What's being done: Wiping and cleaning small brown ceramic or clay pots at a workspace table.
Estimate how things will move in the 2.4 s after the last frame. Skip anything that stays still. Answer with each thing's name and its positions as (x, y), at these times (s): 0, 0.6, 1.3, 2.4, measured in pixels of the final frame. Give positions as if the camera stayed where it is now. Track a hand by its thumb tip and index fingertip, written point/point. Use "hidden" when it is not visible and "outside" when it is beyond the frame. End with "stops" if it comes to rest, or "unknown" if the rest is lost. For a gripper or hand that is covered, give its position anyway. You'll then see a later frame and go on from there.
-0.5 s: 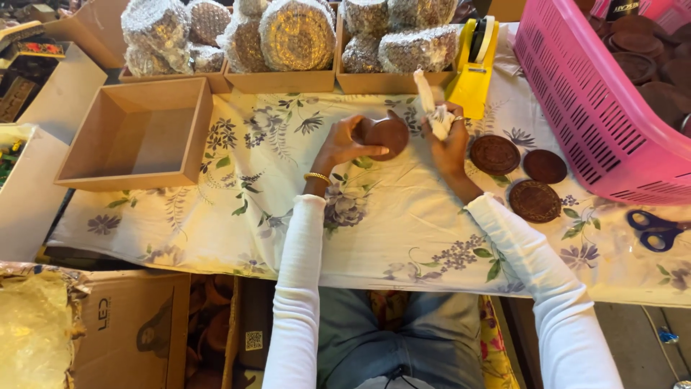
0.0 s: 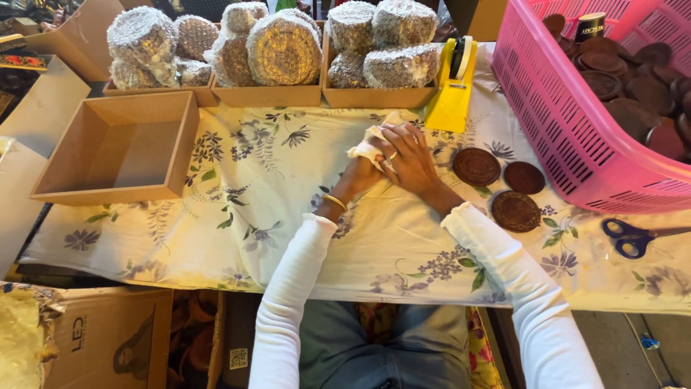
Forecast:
small brown clay pot: (381, 147) (390, 147) (401, 166) hidden
white wiping cloth: (371, 144) (402, 140) (394, 145) (371, 147)
left hand: (388, 169)/(387, 150) (400, 179)/(390, 154) (382, 180)/(388, 169) (364, 136)/(368, 147)
right hand: (379, 156)/(376, 137) (404, 138)/(398, 121) (399, 131)/(393, 142) (373, 155)/(374, 150)

